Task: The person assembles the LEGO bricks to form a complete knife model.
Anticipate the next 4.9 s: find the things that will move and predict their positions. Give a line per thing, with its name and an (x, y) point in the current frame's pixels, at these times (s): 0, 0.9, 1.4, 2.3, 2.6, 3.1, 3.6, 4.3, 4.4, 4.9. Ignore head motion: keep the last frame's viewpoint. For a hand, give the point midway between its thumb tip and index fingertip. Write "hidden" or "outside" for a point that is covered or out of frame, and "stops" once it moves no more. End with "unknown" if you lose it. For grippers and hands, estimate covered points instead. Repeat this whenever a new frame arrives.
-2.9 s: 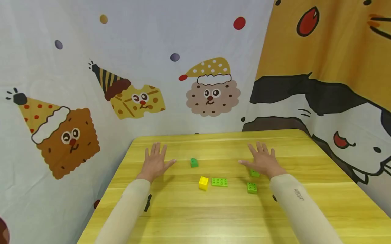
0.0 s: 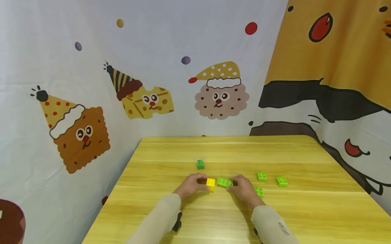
yellow square brick: (211, 184) (218, 185) stops
long lime green plate: (225, 182) (221, 176) (218, 179) stops
right hand: (230, 185) (225, 177) (222, 180) (220, 182) (221, 182) (220, 181) (220, 181) (230, 173) (234, 172) (252, 176)

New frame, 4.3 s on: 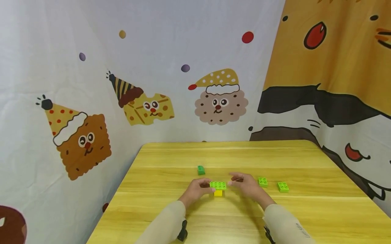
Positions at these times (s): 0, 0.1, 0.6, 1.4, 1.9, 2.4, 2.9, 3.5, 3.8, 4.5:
lime green square brick: (260, 197) (260, 197) (260, 197) (260, 198) (258, 195) (238, 181) (228, 180) (220, 182) stops
right hand: (231, 179) (235, 177) (253, 181) (263, 198) (261, 196) (241, 182) (230, 180) (221, 184) stops

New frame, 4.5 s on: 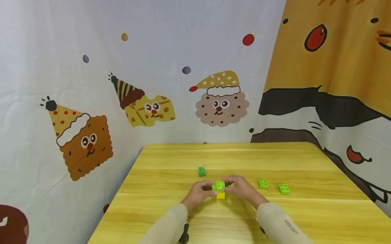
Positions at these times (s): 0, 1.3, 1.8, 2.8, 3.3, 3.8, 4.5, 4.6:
lime green square brick: (284, 189) (284, 189) (284, 189) (283, 188) (276, 182) (254, 176) (227, 178) (224, 179)
right hand: (222, 187) (242, 180) (278, 180) (286, 189) (280, 182) (257, 177) (229, 180) (226, 181)

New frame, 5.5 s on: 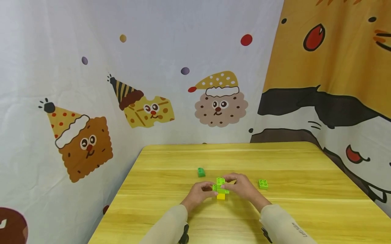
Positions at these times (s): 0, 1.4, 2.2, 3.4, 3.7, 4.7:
lime green square brick: (263, 184) (263, 184) (262, 184) (252, 181) (241, 176) (221, 178)
right hand: (221, 183) (223, 183) (268, 181) (255, 182) (243, 177) (222, 180)

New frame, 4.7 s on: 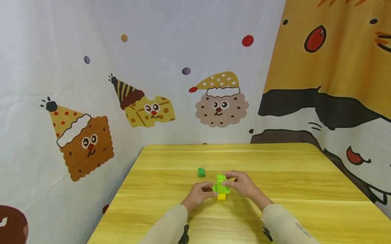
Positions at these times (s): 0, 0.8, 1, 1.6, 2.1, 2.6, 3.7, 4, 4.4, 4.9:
dark green curved brick: (201, 173) (201, 173) (201, 173) (201, 173) (201, 173) (201, 173) (202, 171) (203, 168) (212, 169) (221, 175)
left hand: (218, 191) (218, 191) (218, 190) (218, 191) (214, 187) (202, 172) (202, 171) (204, 168) (213, 169) (221, 175)
right hand: (222, 180) (222, 182) (222, 181) (229, 186) (228, 190) stops

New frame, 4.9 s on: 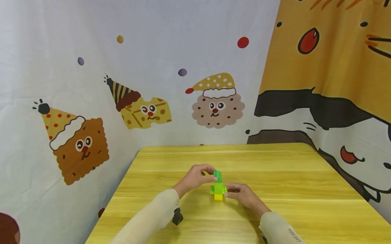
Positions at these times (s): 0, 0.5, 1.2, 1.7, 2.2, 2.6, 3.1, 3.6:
dark green curved brick: (218, 176) (218, 176) (219, 176) (218, 176) (217, 177) (217, 177) (217, 175) (216, 168)
left hand: (218, 176) (219, 177) (219, 177) (222, 179) (220, 179) (214, 175) (217, 175) (216, 169)

